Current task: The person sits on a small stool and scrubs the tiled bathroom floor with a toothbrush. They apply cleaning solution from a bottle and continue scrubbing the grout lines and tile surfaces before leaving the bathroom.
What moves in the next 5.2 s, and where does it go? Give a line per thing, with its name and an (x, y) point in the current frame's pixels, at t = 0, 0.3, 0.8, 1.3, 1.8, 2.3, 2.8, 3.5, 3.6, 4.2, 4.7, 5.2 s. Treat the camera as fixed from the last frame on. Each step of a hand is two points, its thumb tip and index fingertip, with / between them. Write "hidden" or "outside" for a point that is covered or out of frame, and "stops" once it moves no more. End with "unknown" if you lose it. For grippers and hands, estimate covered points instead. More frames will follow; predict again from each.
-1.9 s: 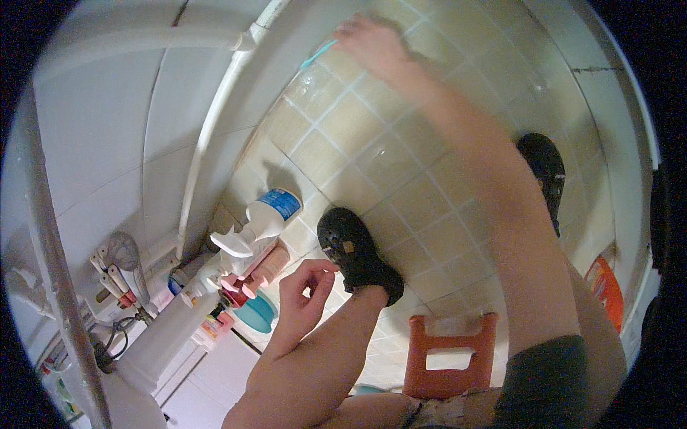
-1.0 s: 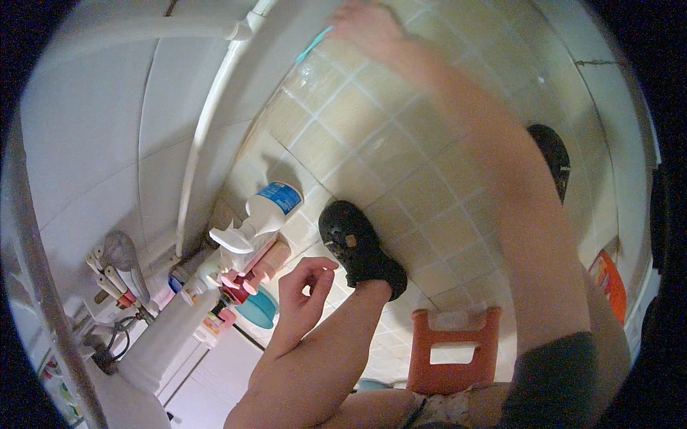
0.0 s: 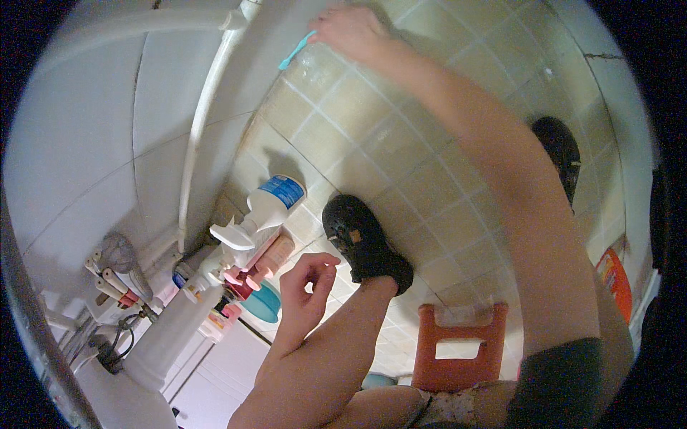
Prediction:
turquoise toothbrush: (298, 48) (330, 25) (313, 44) (312, 34) (332, 13) (331, 12) (326, 17) (288, 55) (311, 27) (318, 23) (298, 39) (328, 8)
right hand: (326, 38)/(328, 34) (357, 22)/(356, 18) (333, 45)/(336, 34) (335, 22)/(336, 11) (347, 9)/(352, 1) (352, 7)/(358, 1) (351, 11)/(356, 3) (302, 46)/(309, 33) (328, 21)/(336, 10) (337, 6)/(347, 2) (329, 21)/(333, 13) outside

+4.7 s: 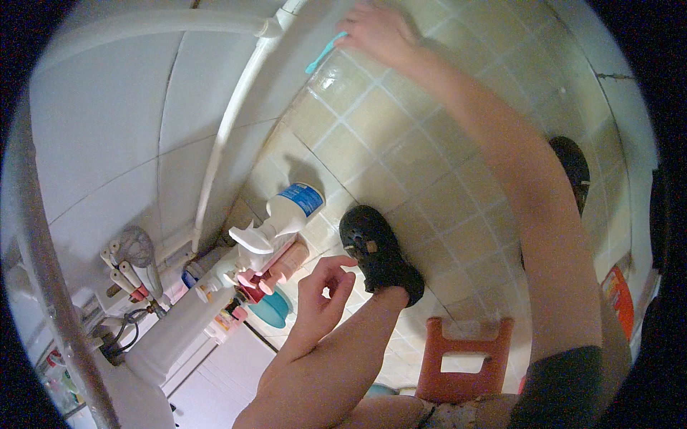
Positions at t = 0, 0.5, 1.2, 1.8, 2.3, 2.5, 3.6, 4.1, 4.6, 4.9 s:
turquoise toothbrush: (327, 49) (358, 21) (342, 36) (379, 35) (369, 45) (375, 39) (437, 65) (539, 159) (463, 147) (481, 147)
white spray bottle with blue label: (283, 216) (283, 216) (283, 216) (283, 216) (283, 216) (283, 216) (283, 216) (300, 173) (325, 148) (328, 141)
left hand: (351, 278)/(352, 265) (352, 278)/(351, 266) (352, 277)/(351, 265) (354, 277)/(355, 264) (356, 277)/(356, 265) (354, 274)/(352, 261) (292, 241)/(245, 246) (311, 169)/(288, 158) (348, 126)/(329, 117) (354, 109)/(325, 105)
right hand: (358, 34)/(363, 26) (381, 9)/(389, 4) (362, 26)/(372, 23) (385, 38)/(392, 30) (394, 59)/(394, 60) (397, 57)/(398, 59) (473, 57)/(455, 45) (587, 181)/(584, 162) (524, 172)/(523, 147) (533, 170)/(532, 148)

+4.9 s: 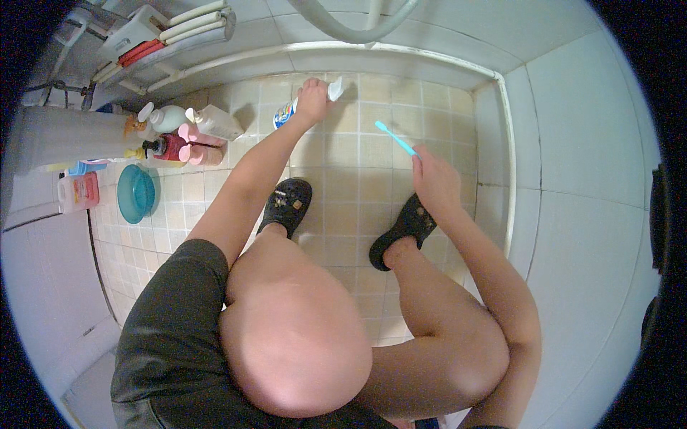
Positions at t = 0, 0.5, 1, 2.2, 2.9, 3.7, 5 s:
turquoise toothbrush: (398, 139) (393, 145) (388, 147) stops
white spray bottle with blue label: (305, 105) (306, 109) (285, 114) (261, 123) (259, 127) (257, 133) (273, 128)
left hand: (335, 102)/(324, 88) (333, 108)/(330, 97) (308, 109)/(304, 96) (271, 107)/(260, 107) (267, 114)/(255, 110) (280, 119)/(269, 114) (296, 119)/(291, 106)
right hand: (415, 158)/(418, 154) (410, 163)/(414, 160) (404, 163)/(408, 159) (402, 160)/(404, 154) stops

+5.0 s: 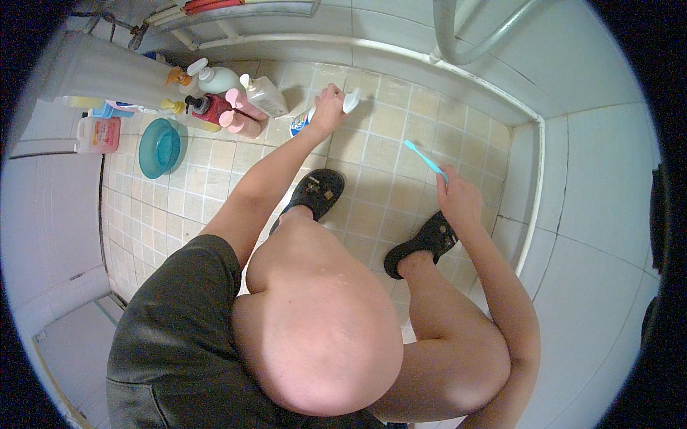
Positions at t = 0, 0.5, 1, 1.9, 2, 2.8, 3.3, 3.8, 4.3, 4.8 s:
turquoise toothbrush: (427, 160) (426, 160) (425, 158) (441, 148) (438, 144) (308, 53) (319, 48) (308, 58) stops
white spray bottle with blue label: (320, 116) (324, 114) (314, 113) (277, 134) (257, 142) (224, 153) stops
left hand: (344, 113)/(342, 99) (348, 111)/(345, 99) (322, 96)/(310, 91) (290, 135)/(276, 128) (271, 139)/(255, 135) (249, 205)/(247, 212) (256, 188)/(254, 196) (250, 184)/(247, 192) stops
right hand: (440, 177)/(444, 172) (439, 177)/(443, 172) (438, 175)/(442, 169) (454, 165)/(456, 156) (453, 165)/(456, 155) (325, 70)/(302, 58) (330, 61)/(304, 48) (332, 70)/(308, 56) (332, 62)/(308, 51) (328, 64)/(302, 55)

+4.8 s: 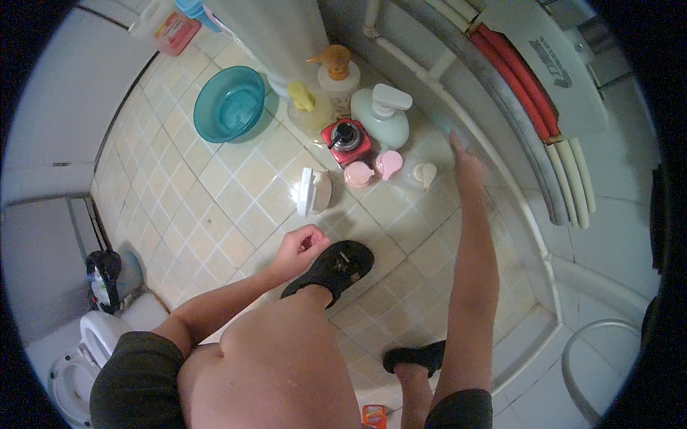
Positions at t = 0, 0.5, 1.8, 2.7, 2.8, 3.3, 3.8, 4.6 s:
turquoise toothbrush: (451, 133) (440, 131) (470, 311) (494, 286) (499, 270) (498, 246) (496, 251) (500, 256)
left hand: (326, 242)/(317, 247) (330, 241)/(320, 246) (257, 357)/(194, 362) (463, 408)/(470, 403) (467, 391)/(474, 386) (454, 386)/(464, 380) (458, 398)/(470, 389) (487, 338)/(501, 333)
right hand: (464, 161)/(452, 133) (449, 153)/(444, 130) (463, 316)/(456, 314) (485, 292)/(489, 289) (489, 275)/(493, 273) (491, 255)/(498, 250) (487, 254)/(490, 251) (493, 263)/(498, 259)

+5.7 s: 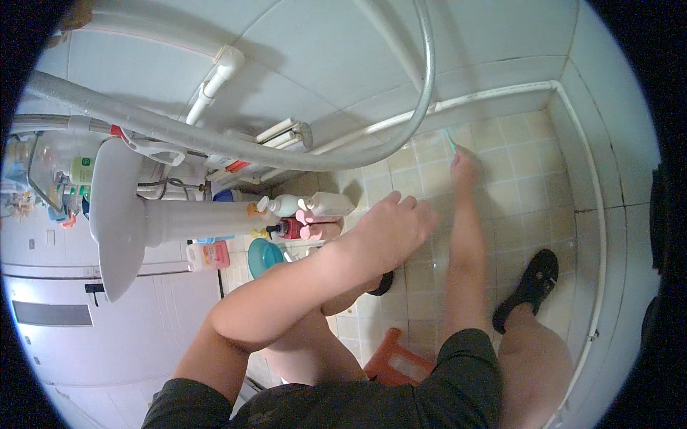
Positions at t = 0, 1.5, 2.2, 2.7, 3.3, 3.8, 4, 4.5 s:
turquoise toothbrush: (452, 145) (476, 138) (463, 144) (466, 139) (463, 138) (455, 142) (443, 141) (440, 149)
left hand: (395, 255)/(422, 219) (403, 258)/(443, 225) (406, 258)/(445, 225) (404, 258)/(439, 225) (408, 251)/(441, 228) (407, 253)/(440, 230) (409, 253)/(440, 230) (411, 247)/(432, 229)
right hand: (457, 155)/(458, 151) (473, 151)/(474, 151) (472, 149)/(472, 153) (463, 153)/(464, 153) (467, 149)/(469, 148) (456, 152)/(457, 153) (448, 154)/(449, 155) (442, 157)/(444, 157)

